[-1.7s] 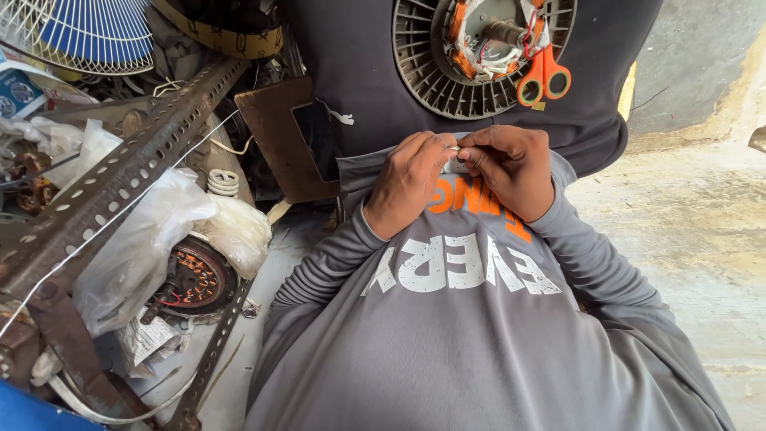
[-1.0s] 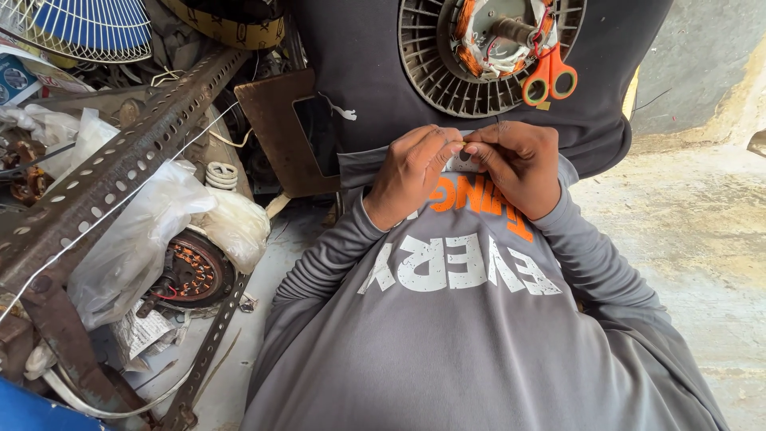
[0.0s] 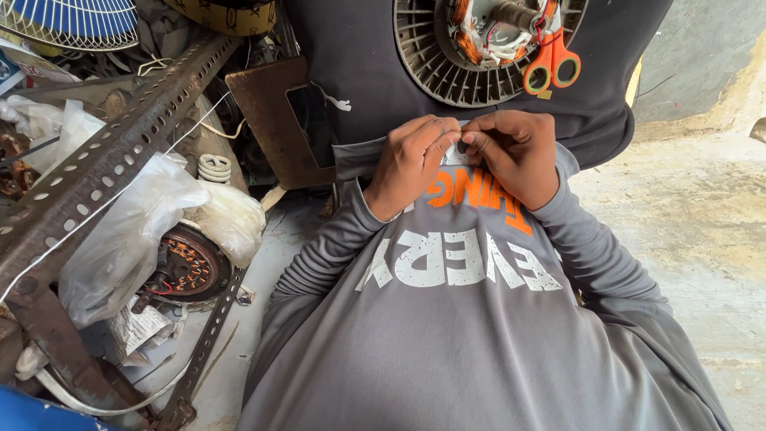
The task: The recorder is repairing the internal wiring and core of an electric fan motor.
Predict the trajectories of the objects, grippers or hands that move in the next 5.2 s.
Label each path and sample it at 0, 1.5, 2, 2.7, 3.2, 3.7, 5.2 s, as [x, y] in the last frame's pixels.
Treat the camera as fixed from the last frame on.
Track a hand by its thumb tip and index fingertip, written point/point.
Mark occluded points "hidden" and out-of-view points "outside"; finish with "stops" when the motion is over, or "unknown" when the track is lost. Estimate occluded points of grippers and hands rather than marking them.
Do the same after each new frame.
orange-handled scissors: [552, 54] [552, 54] [552, 54] [552, 54] [552, 54] [552, 54] [509, 137]
small yellowish insulation sleeve: [461, 133] [457, 127] [459, 124] [459, 123] [467, 117] [470, 128] [478, 88]
left hand: [456, 132]/[454, 128] [456, 130]/[456, 115] [451, 125]/[454, 112] [455, 123]/[455, 113] [450, 124]/[453, 114] [454, 143]/[461, 137] [474, 99]/[458, 70]
right hand: [468, 134]/[467, 133] [463, 131]/[468, 118] [462, 126]/[467, 118] [464, 122]/[467, 117] [475, 135]/[480, 110] [485, 125]/[488, 118] [517, 159]/[523, 119]

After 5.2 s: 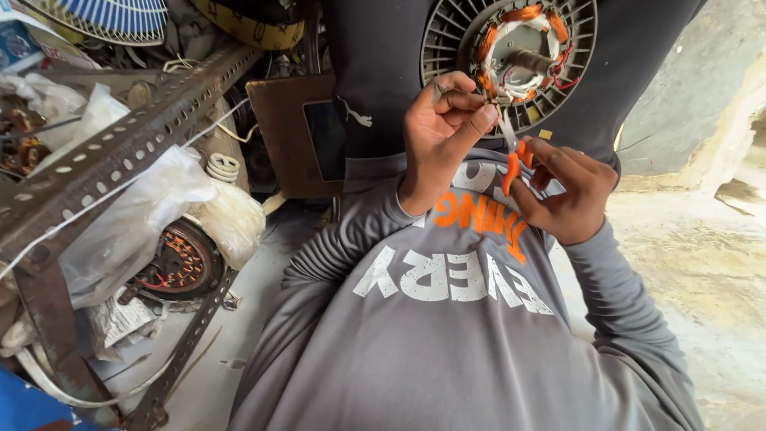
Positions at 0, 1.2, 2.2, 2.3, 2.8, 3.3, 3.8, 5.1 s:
orange-handled scissors: [515, 153] [492, 145] [439, 140] [435, 141] [506, 141] [558, 103] [565, 93] [565, 93]
small yellowish insulation sleeve: [492, 103] [465, 100] [393, 96] [387, 97] [374, 96] [451, 113] [509, 131] [508, 116]
left hand: [488, 113]/[475, 85] [466, 113]/[463, 108] [403, 110]/[395, 106] [397, 109]/[390, 106] [381, 107]/[375, 107] [446, 119]/[448, 113] [505, 137]/[500, 124] [499, 127]/[490, 101]
right hand: [520, 175]/[528, 138] [493, 168]/[498, 132] [445, 170]/[445, 124] [441, 169]/[439, 125] [505, 149]/[521, 107] [559, 111]/[569, 83] [518, 140]/[517, 132] [521, 124]/[520, 114]

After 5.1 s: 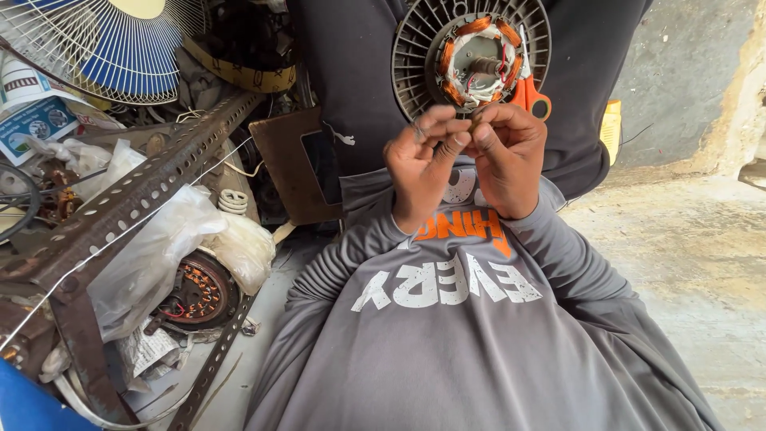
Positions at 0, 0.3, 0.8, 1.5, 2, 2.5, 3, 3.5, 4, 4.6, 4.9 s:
small yellowish insulation sleeve: [472, 123] [461, 129] [465, 141] [460, 135] [442, 126] [443, 91] [442, 89] [446, 84] [453, 90] [456, 93] [459, 94]
left hand: [465, 135]/[454, 113] [447, 129]/[424, 89] [461, 149]/[442, 117] [450, 143]/[431, 114] [431, 125]/[427, 121] [441, 95]/[435, 78] [440, 90]/[433, 78] [448, 90]/[441, 73] [451, 90]/[446, 84] [453, 94]/[448, 86] [461, 96]/[453, 90]
right hand: [484, 129]/[482, 120] [478, 134]/[483, 111] [475, 135]/[481, 126] [469, 138]/[474, 127] [498, 121]/[503, 112] [468, 108]/[474, 87] [470, 101]/[485, 81] [472, 100]/[491, 85] [471, 99]/[487, 86] [492, 90]/[498, 78] [495, 91]/[499, 80]

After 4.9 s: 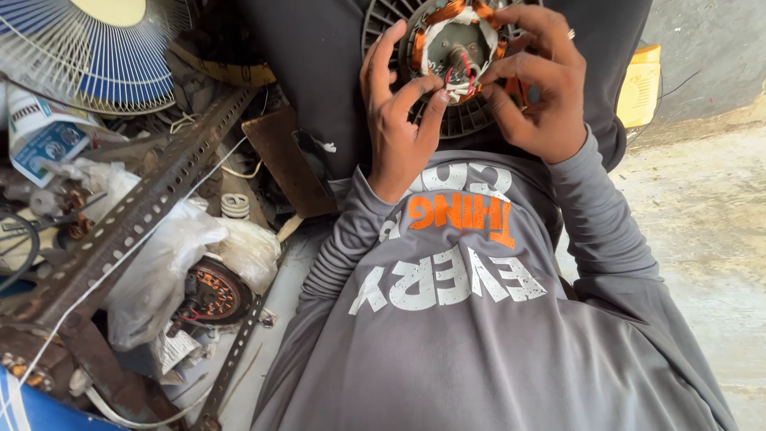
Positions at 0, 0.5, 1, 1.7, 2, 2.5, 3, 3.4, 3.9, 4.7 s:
fan motor with copper coils and round vented housing: [456, 51] [457, 44] [448, 58] [442, 66] [441, 70] [442, 69] [436, 69] [437, 70] [435, 68] [439, 63]
left hand: [447, 93]/[439, 85] [449, 91]/[441, 82] [445, 97]/[438, 84] [447, 101]/[443, 87] [448, 100]/[442, 90] [448, 100]/[444, 88] [445, 99]/[442, 86] [445, 101]/[437, 89] [444, 111]/[439, 100] [446, 108]/[442, 98]
right hand: [484, 86]/[487, 75] [476, 86]/[479, 71] [475, 96]/[476, 82] [480, 96]/[474, 91] [462, 107]/[468, 96] [454, 106]/[451, 92] [455, 104]/[445, 94] [461, 102]/[452, 96] [458, 105]/[457, 94] [460, 97]/[459, 91]

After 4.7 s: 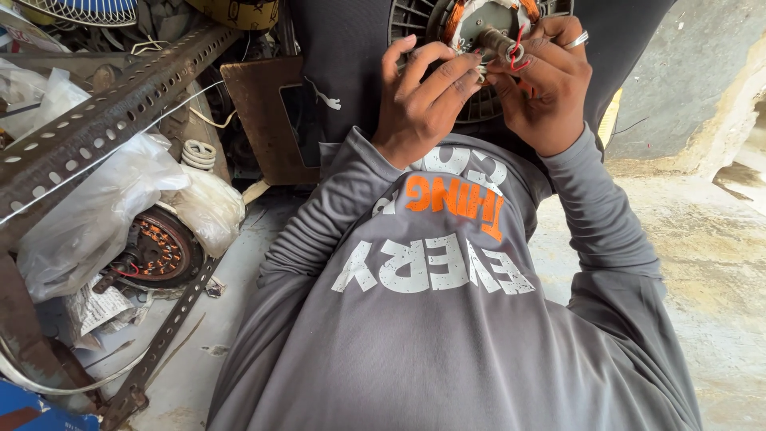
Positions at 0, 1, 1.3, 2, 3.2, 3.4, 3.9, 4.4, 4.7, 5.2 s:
fan motor with copper coils and round vented housing: [485, 31] [487, 28] [484, 34] [484, 24] [479, 20] [480, 19] [479, 15] [477, 15] [475, 23] [477, 26]
left hand: [476, 82]/[476, 70] [480, 78]/[476, 74] [472, 83]/[474, 72] [472, 79]/[466, 80] [469, 79]/[469, 84] [470, 78]/[467, 87] [470, 74]/[456, 21] [456, 68]/[472, 31] [458, 77]/[461, 31] [462, 79]/[483, 44]
right hand: [492, 74]/[495, 67] [491, 77]/[493, 63] [493, 80]/[492, 72] [483, 65]/[494, 63] [482, 71]/[481, 43] [481, 69]/[484, 43] [469, 78]/[482, 52] [473, 66]/[488, 58] [473, 74]/[482, 65] [481, 77]/[488, 67]

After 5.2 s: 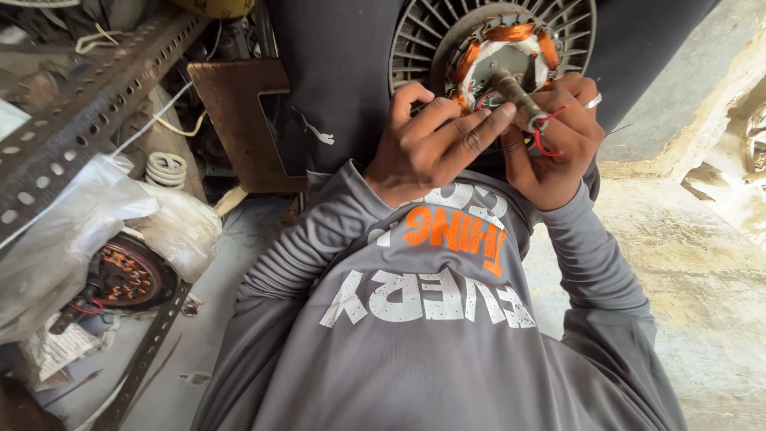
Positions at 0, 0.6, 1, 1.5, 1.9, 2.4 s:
left hand: [478, 127]/[511, 106] [492, 128]/[511, 92] [491, 126]/[510, 92] [493, 138]/[501, 99] [485, 125]/[506, 105] [483, 126]/[508, 115]
right hand: [498, 122]/[507, 116] [524, 135]/[536, 123] [500, 133]/[506, 119] [502, 135]/[506, 123] [501, 133]/[508, 118] [499, 135]/[510, 116]

